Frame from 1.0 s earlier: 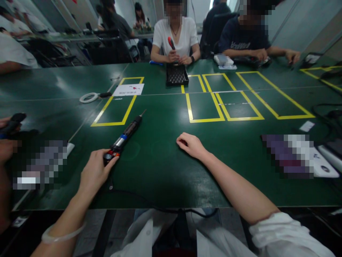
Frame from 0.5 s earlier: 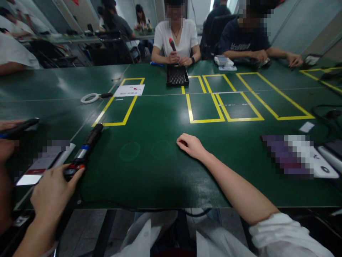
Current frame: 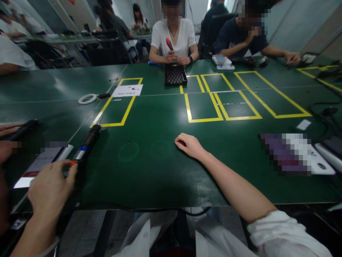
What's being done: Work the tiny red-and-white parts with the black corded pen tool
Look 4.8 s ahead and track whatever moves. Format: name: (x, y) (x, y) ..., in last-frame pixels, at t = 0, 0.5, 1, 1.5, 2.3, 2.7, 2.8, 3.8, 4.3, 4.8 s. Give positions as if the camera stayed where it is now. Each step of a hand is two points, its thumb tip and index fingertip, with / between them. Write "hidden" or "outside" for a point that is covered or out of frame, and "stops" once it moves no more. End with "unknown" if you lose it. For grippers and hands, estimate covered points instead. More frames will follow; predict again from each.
tiny red-and-white switch part: (72, 163) (170, 137) (175, 138) (177, 139) (174, 141) stops
left hand: (78, 165)/(74, 165) (169, 136)/(173, 131) (174, 135)/(176, 135) (177, 139)/(175, 138) (175, 144)/(173, 140) (170, 147)/(168, 142) (170, 148)/(168, 142) (171, 145)/(170, 143) (155, 142)/(156, 136) (82, 169)/(73, 162)
right hand: (177, 143)/(176, 145) (178, 137)/(177, 140) (176, 139)/(177, 137) (177, 135)/(178, 138) (175, 143)/(176, 140) (175, 146)/(174, 142) (175, 146)/(173, 142) (173, 148)/(172, 144) (175, 144)/(175, 142) (175, 145)/(174, 142)

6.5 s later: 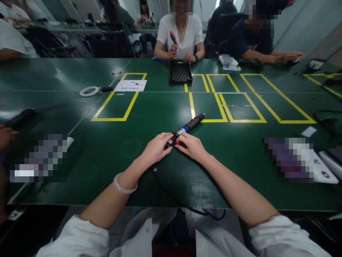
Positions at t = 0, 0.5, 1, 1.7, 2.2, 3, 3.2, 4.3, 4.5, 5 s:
black corded electric screwdriver: (183, 130) (184, 130) (185, 130) (144, 139) (89, 147) (87, 145) stops
tiny red-and-white switch part: (178, 143) (176, 142) (177, 142) (134, 154) (86, 163) (86, 152) (126, 142) (179, 139) stops
left hand: (171, 147)/(175, 136) (173, 147)/(175, 135) (177, 145)/(175, 137) (135, 157)/(132, 149) (88, 165)/(80, 163) (92, 156)/(86, 154) (128, 146)/(128, 143) (176, 135)/(177, 138) (178, 137)/(178, 139) (179, 142)/(178, 138)
right hand: (177, 145)/(178, 145) (179, 144)/(177, 144) (180, 144)/(180, 143) (180, 144)/(181, 145) (180, 144)/(180, 146) (179, 144)/(181, 147) (180, 143)/(181, 146) (179, 142)/(180, 138) (179, 142)/(180, 138) (180, 138)/(181, 139)

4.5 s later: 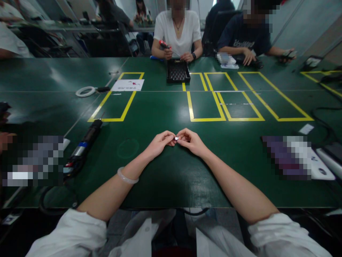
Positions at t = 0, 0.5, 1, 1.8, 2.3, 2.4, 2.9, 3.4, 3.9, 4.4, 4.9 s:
left hand: (176, 137)/(176, 139) (177, 142)/(176, 138) (177, 141)/(175, 137) (177, 141)/(175, 136) (177, 141)/(175, 136) (177, 141)/(175, 137) (177, 140)/(175, 137) (175, 138)/(175, 135) (145, 145)/(147, 135) (79, 173)/(76, 160) (90, 169)/(87, 159)

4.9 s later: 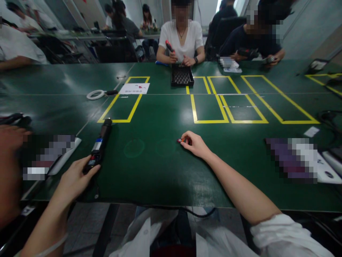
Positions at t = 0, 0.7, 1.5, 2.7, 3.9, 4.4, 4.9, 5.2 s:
black corded electric screwdriver: (98, 144) (172, 129) (186, 129) (180, 129) (90, 145) stops
tiny red-and-white switch part: (180, 141) (182, 138) (179, 141) (170, 142) (88, 160) (79, 156) (170, 131) (183, 135)
left hand: (100, 166)/(96, 157) (163, 148)/(165, 136) (174, 146)/(177, 134) (171, 144)/(169, 132) (93, 159)/(81, 156) (86, 157)/(80, 158) (170, 134)/(172, 129) (184, 137)/(185, 135)
right hand: (182, 144)/(182, 141) (183, 142)/(183, 138) (181, 144)/(180, 144) (183, 141)/(180, 139) (182, 142)/(180, 142) (182, 143)/(180, 143) (183, 140)/(180, 139) (184, 136)/(184, 134)

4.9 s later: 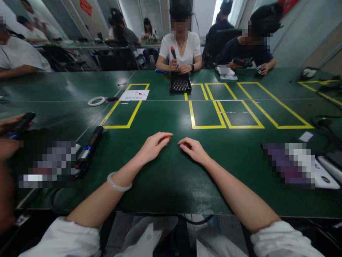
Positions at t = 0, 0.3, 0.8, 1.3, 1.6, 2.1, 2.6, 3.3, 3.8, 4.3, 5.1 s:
black corded electric screwdriver: (88, 150) (88, 150) (88, 150) (88, 150) (88, 150) (88, 150) (88, 150) (88, 150) (88, 150) (88, 151) (142, 137)
tiny red-and-white switch part: (168, 137) (181, 141) (179, 146) stops
left hand: (168, 140)/(171, 136) (182, 143)/(183, 141) (177, 143)/(178, 144) (174, 149)/(174, 145) (177, 149)/(177, 146) (177, 149)/(176, 145) (175, 148)/(175, 145) (176, 149)/(175, 146) (154, 142)/(156, 135) (85, 169)/(81, 165) (137, 155)/(134, 148)

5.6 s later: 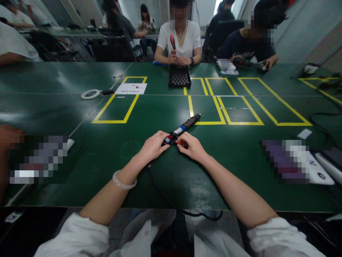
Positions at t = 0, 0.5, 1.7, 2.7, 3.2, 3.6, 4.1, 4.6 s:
black corded electric screwdriver: (181, 129) (183, 130) (184, 130) (108, 143) (80, 149) stops
tiny red-and-white switch part: (179, 143) (176, 143) (175, 141) (102, 159) (75, 165) (110, 153) (157, 135) (179, 141)
left hand: (169, 145)/(171, 137) (170, 146)/(173, 138) (175, 144)/(172, 139) (104, 160)/(94, 160) (77, 168)/(68, 166) unknown

